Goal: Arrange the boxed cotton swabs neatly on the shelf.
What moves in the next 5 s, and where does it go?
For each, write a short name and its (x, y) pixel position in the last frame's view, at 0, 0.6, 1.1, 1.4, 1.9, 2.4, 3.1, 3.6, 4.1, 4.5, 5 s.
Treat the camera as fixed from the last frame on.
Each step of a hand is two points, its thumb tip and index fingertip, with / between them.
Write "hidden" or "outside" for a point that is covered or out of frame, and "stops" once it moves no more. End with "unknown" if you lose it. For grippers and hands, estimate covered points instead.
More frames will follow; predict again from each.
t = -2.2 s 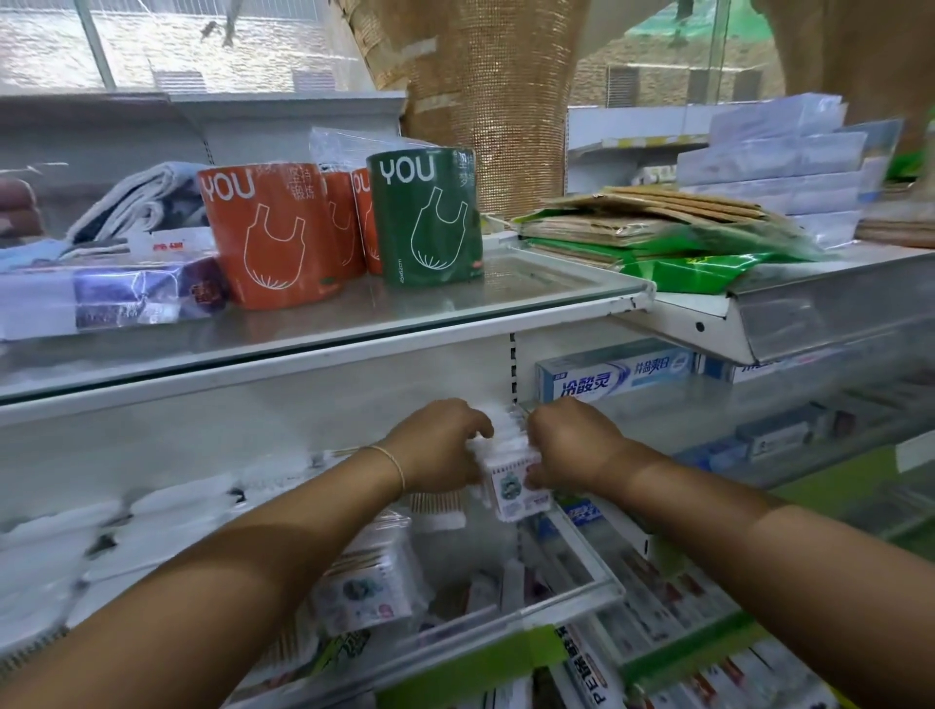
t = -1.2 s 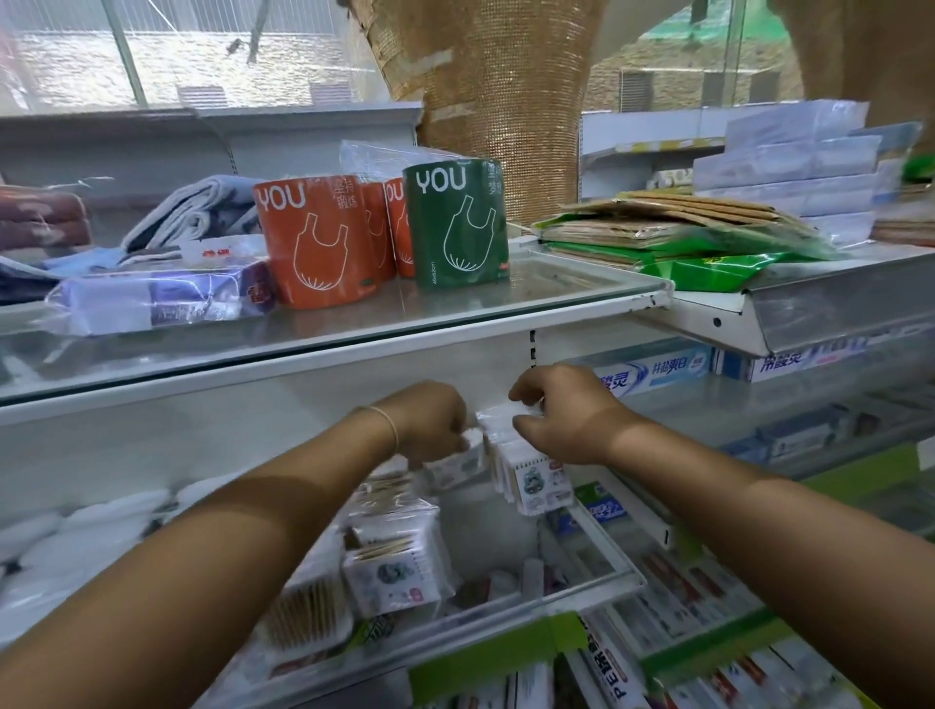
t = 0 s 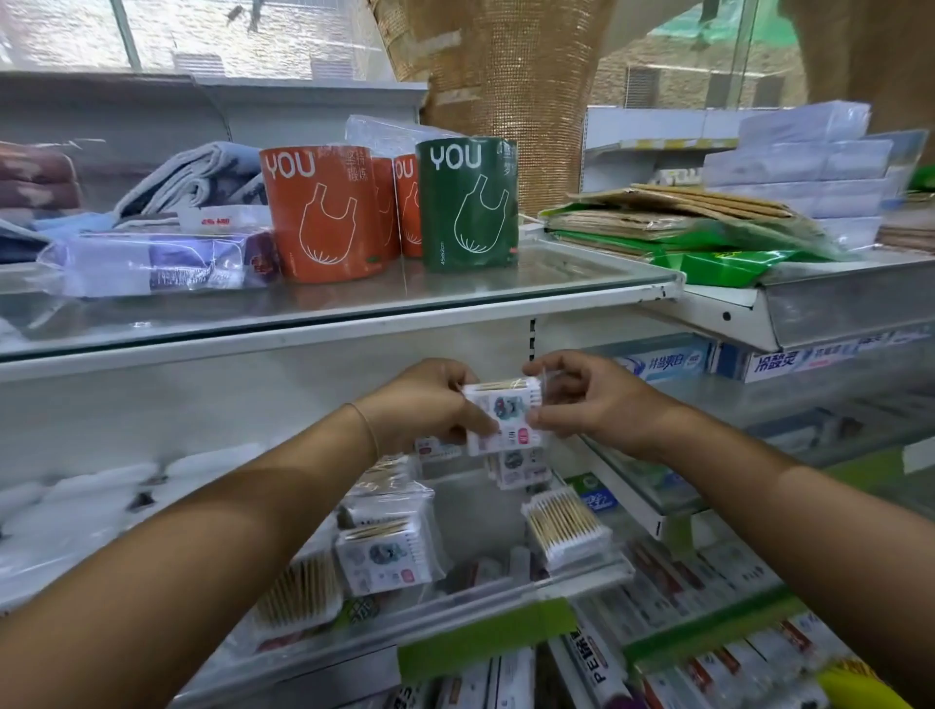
white cotton swab pack: (565, 526) (586, 524) (582, 520) (570, 474) (543, 484) stops
white cotton swab pack: (503, 415) (520, 449) (532, 461) hidden hidden hidden hidden hidden hidden hidden hidden
white cotton swab pack: (437, 444) (437, 444) (437, 444) (437, 444) (437, 444) (437, 444) (448, 438) (458, 432) (454, 358) (490, 371) (530, 450)
left hand: (487, 434)/(482, 409) (594, 543)/(551, 518) (577, 539)/(552, 521) (549, 479)/(549, 452) (529, 461)/(529, 426) (529, 455)/(515, 441) (517, 422)/(481, 414) (453, 433)/(443, 416) (435, 358)/(424, 377) (478, 420)/(469, 379) (534, 461)/(519, 434)
right hand: (532, 420)/(525, 377) (527, 454)/(515, 437) (530, 438)/(521, 438) (537, 434)/(521, 439) (548, 471)/(524, 437) (541, 459)/(526, 447) (541, 456)/(525, 443) (526, 452)/(513, 422) (510, 412)/(501, 364) (514, 364)/(517, 351) (551, 448)/(545, 431)

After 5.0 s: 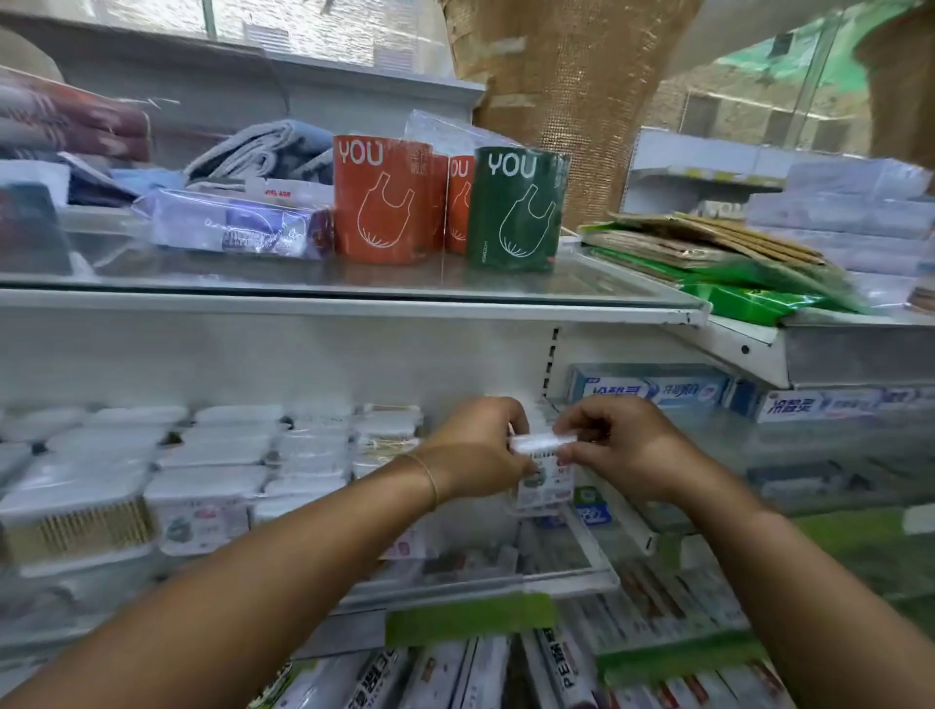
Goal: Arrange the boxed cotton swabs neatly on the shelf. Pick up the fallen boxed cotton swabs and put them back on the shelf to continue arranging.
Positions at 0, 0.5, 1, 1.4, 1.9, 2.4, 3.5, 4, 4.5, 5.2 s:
white cotton swab pack: (541, 446) (537, 508) (552, 519) (623, 579) (623, 579) (623, 579) hidden hidden hidden hidden
white cotton swab pack: (406, 541) (406, 541) (406, 541) (406, 541) (398, 539) (455, 493) (546, 521) (546, 517) (542, 525) (542, 525)
left hand: (539, 462)/(529, 434) (531, 484)/(522, 445) (533, 485)/(517, 440) (413, 465)/(409, 463) (410, 517)/(391, 510) (456, 499)/(425, 491) (542, 511)/(513, 494) (536, 516)/(509, 487) (470, 573)/(458, 540) outside
right hand: (557, 452)/(554, 435) (552, 487)/(556, 466) (540, 473)/(542, 435) (460, 473)/(454, 456) (418, 515)/(409, 494) (457, 500)/(451, 455) (542, 504)/(531, 466) (533, 490)/(525, 433) (499, 535)/(500, 511) outside

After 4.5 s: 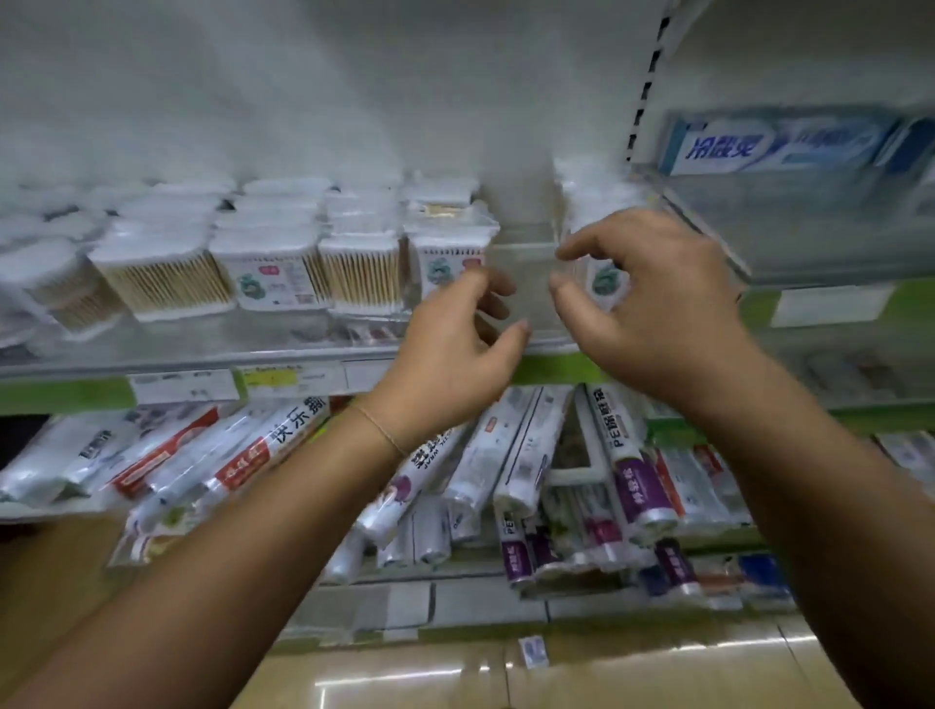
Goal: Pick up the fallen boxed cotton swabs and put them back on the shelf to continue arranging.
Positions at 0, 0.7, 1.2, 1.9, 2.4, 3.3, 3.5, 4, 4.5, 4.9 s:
white cotton swab pack: (533, 651) (533, 651) (533, 651) (533, 651) (533, 651) (530, 651) (529, 651) (531, 681) (541, 672) (552, 630)
left hand: (528, 318)/(516, 290) (402, 551)/(407, 537) (462, 624)/(467, 589) outside/(528, 691) (528, 695)/(528, 676) (521, 658)/(521, 645) (520, 656)/(519, 645) (526, 669)/(519, 651) (528, 654)/(529, 655) (536, 612)/(541, 613)
right hand: (560, 274)/(563, 254) (448, 539)/(459, 515) (489, 650)/(511, 610) outside/(563, 694) (523, 701)/(547, 679) (521, 660)/(545, 647) (523, 662)/(546, 648) (516, 688)/(544, 670) (519, 688)/(552, 660) (514, 655)/(575, 595)

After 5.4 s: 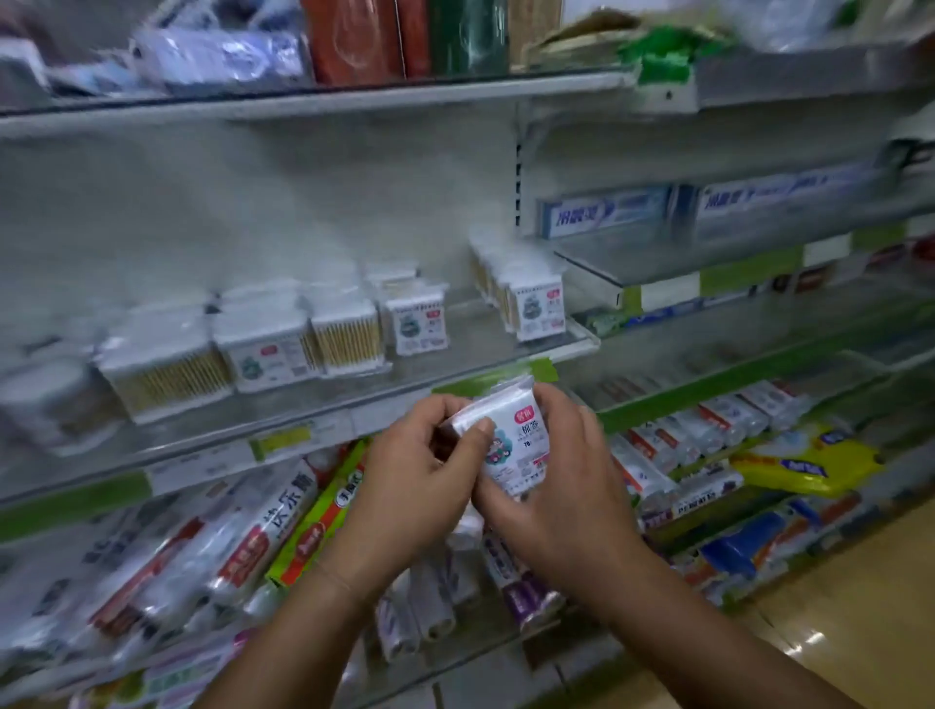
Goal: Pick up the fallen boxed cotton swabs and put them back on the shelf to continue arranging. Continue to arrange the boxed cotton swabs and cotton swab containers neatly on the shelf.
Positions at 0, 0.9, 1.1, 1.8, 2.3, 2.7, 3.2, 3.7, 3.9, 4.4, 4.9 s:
white cotton swab pack: (507, 436) (469, 260) (456, 224) (452, 276) (453, 275) (451, 273) (459, 255) hidden hidden hidden hidden
white cotton swab pack: (418, 322) (418, 322) (418, 322) (418, 322) (418, 322) (418, 322) (418, 322) (418, 328) (433, 319) (454, 255) (458, 276)
left hand: (486, 420)/(489, 421) (458, 249)/(449, 252) (448, 220)/(442, 219) (437, 258)/(434, 260) (432, 250)/(427, 259) (429, 252)/(426, 256) (402, 252)/(416, 253) (405, 283)/(408, 294) (421, 276)/(421, 283) (447, 224)/(437, 195) (450, 260)/(445, 256)
right hand: (471, 472)/(528, 383) (449, 274)/(472, 229) (453, 232)/(451, 200) (446, 265)/(439, 251) (451, 258)/(455, 243) (450, 258)/(454, 243) (416, 226)/(417, 231) (427, 308)/(425, 278) (439, 295)/(430, 268) (456, 220)/(453, 203) (461, 253)/(457, 244)

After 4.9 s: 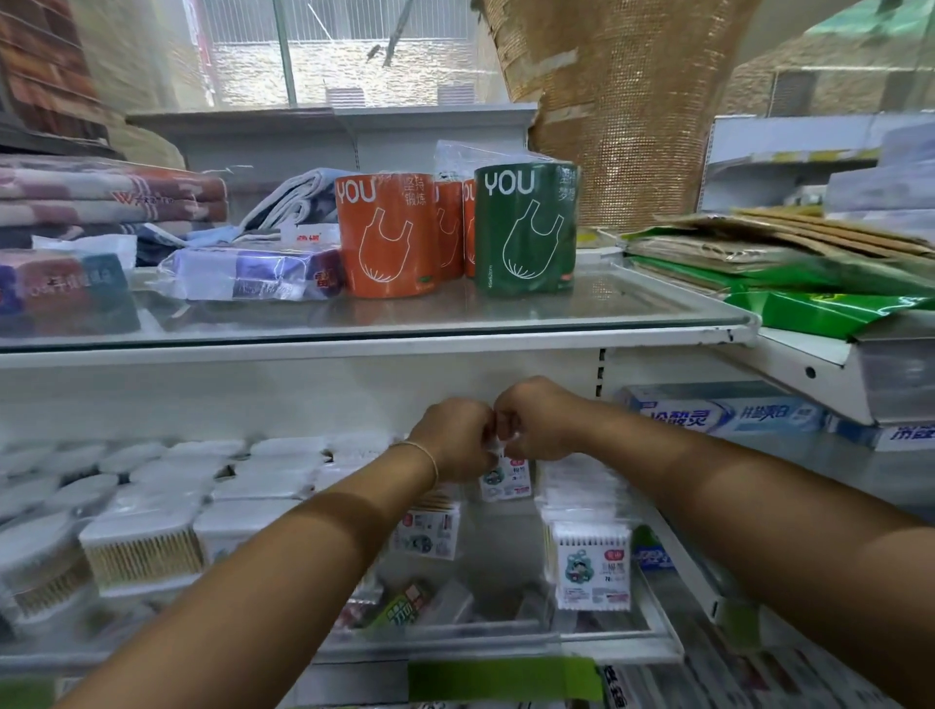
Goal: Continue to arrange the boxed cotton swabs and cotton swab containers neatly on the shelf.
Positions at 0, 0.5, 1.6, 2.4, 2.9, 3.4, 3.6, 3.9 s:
white cotton swab pack: (427, 528) (427, 528) (422, 533) (485, 441) (500, 480) (505, 490) (503, 489) (501, 496)
left hand: (493, 456)/(489, 450) (495, 448)/(490, 439) (409, 507)/(410, 495) (487, 431)/(480, 397) (506, 463)/(497, 438) (510, 460)/(492, 440) (510, 445)/(492, 421) (423, 447)/(415, 458)
right hand: (510, 448)/(506, 438) (513, 458)/(505, 441) (434, 523)/(440, 501) (511, 450)/(502, 410) (517, 460)/(513, 436) (513, 463)/(511, 445) (501, 457)/(505, 436) (451, 468)/(452, 455)

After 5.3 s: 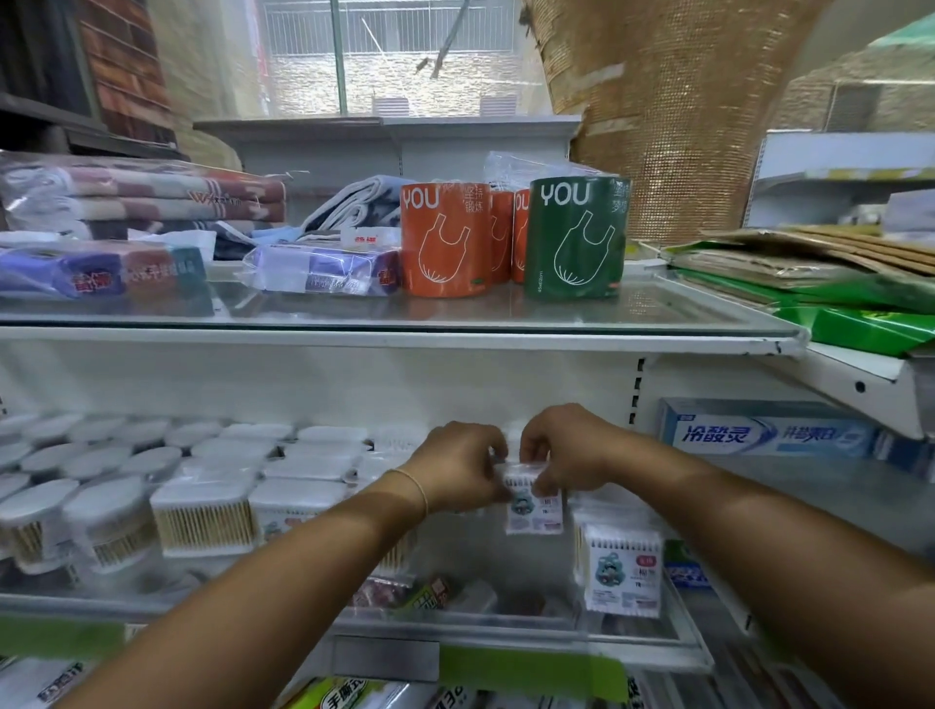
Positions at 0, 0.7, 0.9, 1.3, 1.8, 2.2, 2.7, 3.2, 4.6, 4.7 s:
white cotton swab pack: hidden (459, 491) (459, 491) (458, 491) (460, 466) (467, 456) (481, 482) (511, 509) (539, 523) (537, 523)
left hand: (516, 490)/(507, 455) (489, 438)/(481, 435) (461, 459)/(464, 443) (455, 466)/(457, 435) (463, 423)/(447, 396) (467, 426)/(464, 425) (494, 448)/(492, 442) (531, 483)/(519, 470) (536, 505)/(538, 473) (535, 504)/(538, 464)
right hand: (535, 490)/(523, 465) (511, 458)/(515, 437) (482, 462)/(482, 441) (470, 486)/(469, 462) (483, 443)/(475, 450) (495, 451)/(495, 453) (491, 472)/(503, 433) (524, 494)/(526, 465) (539, 499)/(541, 475) (526, 493)/(541, 471)

